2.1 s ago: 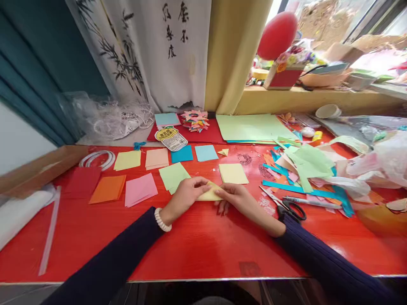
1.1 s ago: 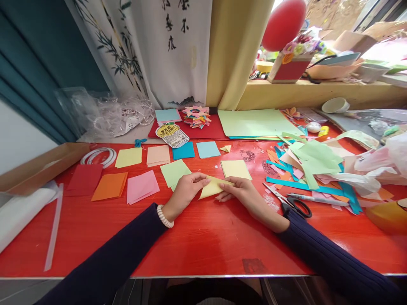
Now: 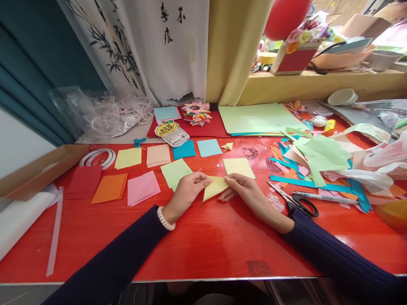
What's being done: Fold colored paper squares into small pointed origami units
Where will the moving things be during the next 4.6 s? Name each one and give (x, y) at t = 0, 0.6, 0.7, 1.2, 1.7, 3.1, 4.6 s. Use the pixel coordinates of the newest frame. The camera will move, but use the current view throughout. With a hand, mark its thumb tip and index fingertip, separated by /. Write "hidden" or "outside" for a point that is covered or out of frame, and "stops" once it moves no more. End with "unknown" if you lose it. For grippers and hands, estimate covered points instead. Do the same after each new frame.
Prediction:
pale yellow origami paper: (214, 187) (215, 191) (214, 192) (215, 189) (213, 204) (219, 172) (220, 175)
left hand: (214, 179)/(211, 183) (214, 180)/(213, 181) (213, 180)/(213, 183) (216, 178)/(216, 185) (223, 197)/(214, 198) (204, 176)/(210, 179) (207, 181)/(213, 168)
right hand: (224, 178)/(224, 183) (222, 182)/(223, 188) (221, 183)/(224, 189) (226, 180)/(227, 186) (219, 189)/(223, 196) (233, 173)/(239, 184) (230, 177)/(229, 181)

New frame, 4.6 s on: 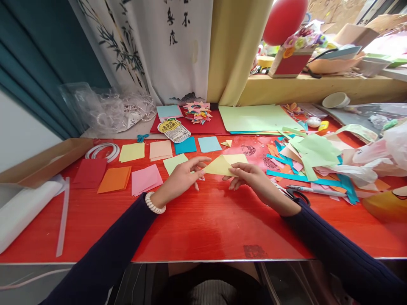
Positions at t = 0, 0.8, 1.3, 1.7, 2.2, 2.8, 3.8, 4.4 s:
pale yellow origami paper: (219, 167) (223, 180) (219, 193) (227, 184) (221, 173) (216, 176) (214, 180) (214, 181)
left hand: (207, 171)/(213, 161) (213, 173)/(211, 175) (212, 175)/(223, 170) (220, 195)/(225, 182) (216, 184)/(218, 185) (214, 173)/(214, 166) (216, 172)/(215, 179) (216, 172)/(215, 177)
right hand: (229, 168)/(228, 173) (222, 187)/(218, 181) (223, 188)/(217, 187) (228, 173)/(221, 172) (225, 176)/(219, 171) (218, 177)/(216, 180) (219, 178)/(218, 186) (218, 178)/(220, 187)

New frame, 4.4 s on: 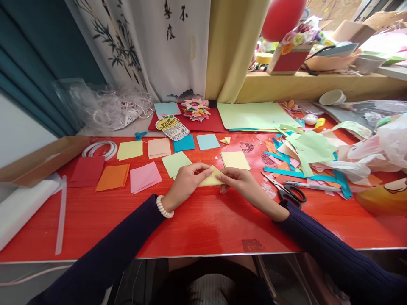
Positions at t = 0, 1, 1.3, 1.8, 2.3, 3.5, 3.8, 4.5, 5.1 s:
pale yellow origami paper: (212, 178) (210, 185) (210, 185) (212, 185) (211, 181) (207, 186) (212, 185) (212, 184) (208, 181)
left hand: (214, 169)/(214, 174) (211, 178)/(210, 183) (211, 178)/(210, 182) (211, 177)/(209, 182) (208, 199)/(215, 190) (192, 196)/(191, 187) (202, 185)/(203, 188) (200, 184)/(206, 187) (205, 195)/(208, 183)
right hand: (216, 175)/(218, 183) (218, 199)/(209, 189) (218, 199)/(210, 189) (221, 204)/(215, 191) (224, 201)/(216, 190) (249, 192)/(241, 190) (241, 190)/(232, 186) (222, 194)/(210, 182) (222, 191)/(213, 189)

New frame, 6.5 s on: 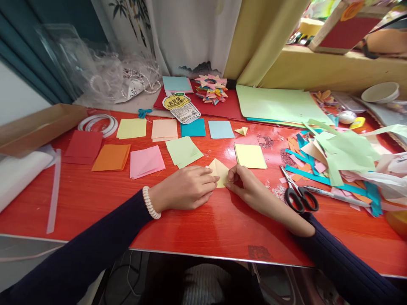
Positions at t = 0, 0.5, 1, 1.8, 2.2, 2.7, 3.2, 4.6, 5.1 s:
pale yellow origami paper: (219, 173) (224, 180) (220, 181) (218, 181) (217, 181) (216, 180) (220, 182) (222, 184) (225, 186)
left hand: (211, 193)/(215, 190) (212, 192)/(219, 186) (212, 196)/(212, 193) (214, 205)/(215, 204) (211, 205)/(221, 201) (213, 207)/(218, 202) (214, 207)/(218, 201) (210, 197)/(216, 195) (213, 199)/(216, 197)
right hand: (227, 183)/(230, 182) (238, 185)/(222, 181) (229, 196)/(221, 199) (225, 191)/(224, 192) (224, 189)/(224, 192) (222, 188)/(224, 189) (229, 207)/(221, 198) (241, 200)/(229, 195) (235, 197)/(227, 199)

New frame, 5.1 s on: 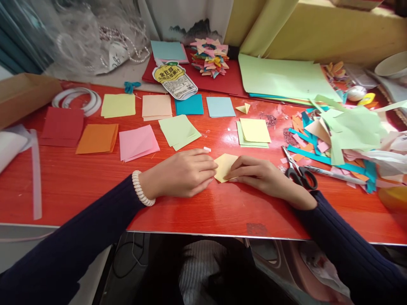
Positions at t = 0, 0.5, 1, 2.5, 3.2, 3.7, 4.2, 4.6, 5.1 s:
pale yellow origami paper: (225, 167) (224, 168) (224, 166) (221, 181) (221, 178) (219, 177) (219, 173) (217, 174) (215, 172)
left hand: (211, 180)/(215, 178) (212, 188)/(218, 185) (213, 191)/(226, 184) (212, 176)/(213, 172) (210, 182)/(205, 180) (212, 185)/(206, 182) (211, 183)/(204, 181) (206, 187)/(208, 184) (207, 191)/(210, 188)
right hand: (235, 178)/(226, 180) (231, 175)/(230, 179) (228, 173)/(230, 176) (235, 180)/(227, 168) (231, 191)/(220, 173) (231, 189)/(221, 177) (232, 183)/(222, 178) (229, 183)/(225, 183) (225, 182)/(221, 182)

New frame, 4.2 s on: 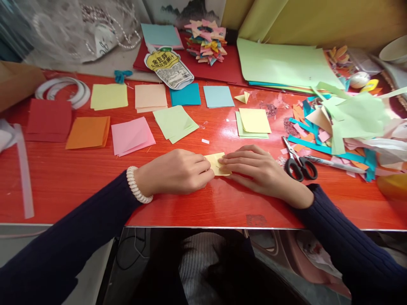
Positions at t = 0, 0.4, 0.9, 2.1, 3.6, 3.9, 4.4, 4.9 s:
left hand: (209, 176)/(202, 175) (204, 180)/(206, 177) (206, 184)/(209, 181) (206, 189)/(220, 179) (208, 186)/(208, 182) (207, 190)/(210, 182) (208, 191)/(222, 178) (208, 188)/(226, 172)
right hand: (231, 175)/(220, 170) (228, 175)/(224, 175) (223, 174)/(220, 175) (221, 166)/(223, 171) (242, 180)/(231, 168) (240, 181)/(229, 171) (235, 183)/(227, 169) (236, 179)/(228, 166)

